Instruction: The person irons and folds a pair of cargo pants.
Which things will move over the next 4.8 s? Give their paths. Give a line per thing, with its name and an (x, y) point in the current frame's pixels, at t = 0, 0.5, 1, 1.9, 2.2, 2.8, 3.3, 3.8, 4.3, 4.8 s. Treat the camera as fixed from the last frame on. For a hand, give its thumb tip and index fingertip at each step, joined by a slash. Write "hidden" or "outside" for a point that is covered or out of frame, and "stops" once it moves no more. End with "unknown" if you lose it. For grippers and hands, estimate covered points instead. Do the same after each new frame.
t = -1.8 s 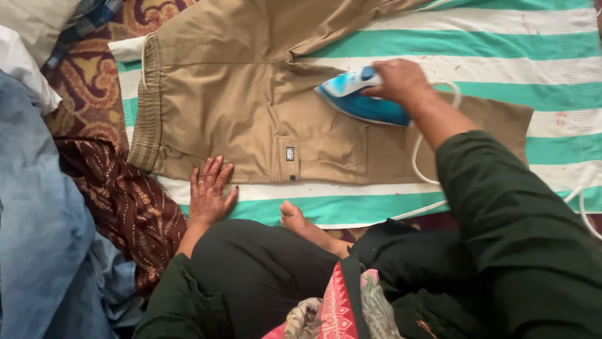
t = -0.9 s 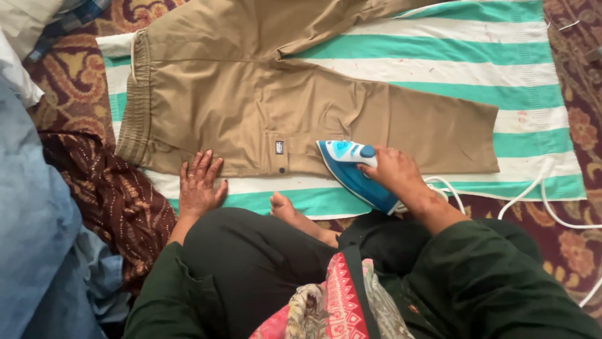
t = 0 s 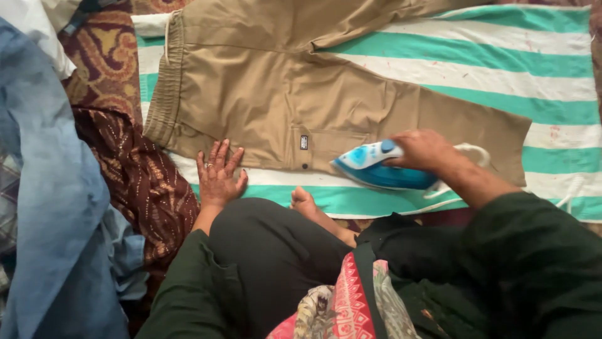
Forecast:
blue and white steam iron: (384, 167) (311, 153) (285, 138) (277, 77) (210, 72) (200, 118) (213, 147) (225, 136) (210, 89) (332, 72)
left hand: (243, 171)/(241, 148) (241, 174)/(240, 152) (241, 172)/(229, 160) (235, 175)/(236, 156) (235, 173)/(234, 156) (242, 176)/(240, 172) (219, 201)/(216, 197) (201, 178)/(200, 176) (234, 145)/(201, 125) (234, 146)/(203, 125)
right hand: (387, 165)/(390, 141) (316, 151)/(320, 129) (293, 140)/(293, 120) (279, 74)/(281, 50) (209, 66)/(216, 45) (195, 113)/(197, 90) (214, 145)/(212, 124) (230, 134)/(228, 111) (205, 91)/(210, 59) (329, 73)/(344, 48)

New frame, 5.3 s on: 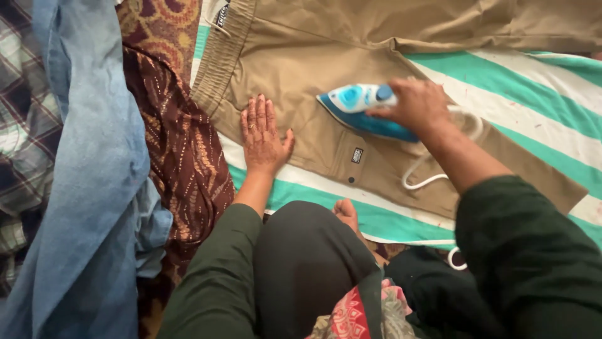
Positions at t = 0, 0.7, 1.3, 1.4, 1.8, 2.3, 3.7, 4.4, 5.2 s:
blue and white steam iron: (369, 111) (417, 132) (345, 81) (373, 74) (464, 157) (557, 208) (587, 244) outside outside
left hand: (290, 131)/(267, 100) (290, 130)/(267, 98) (288, 130)/(267, 98) (287, 131)/(266, 98) (288, 129)/(267, 96) (286, 120)/(265, 81) (363, 203)/(369, 177) (351, 189)/(362, 163) (350, 167)/(361, 151)
right hand: (370, 114)/(394, 92) (421, 138)/(439, 113) (341, 86)/(366, 60) (370, 77)/(394, 52) (470, 162)/(489, 142) (560, 212)/(596, 214) (591, 242)/outside outside (578, 286)/outside

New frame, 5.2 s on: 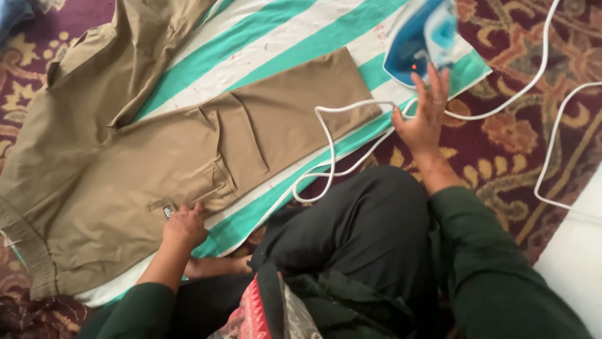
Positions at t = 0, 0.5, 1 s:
blue and white steam iron: (421, 42) (409, 20) (437, 42)
left hand: (199, 225)/(199, 206) (208, 232)/(200, 212) (199, 234)/(187, 212)
right hand: (398, 103)/(425, 71) (411, 40)/(432, 27) (433, 67)/(442, 56)

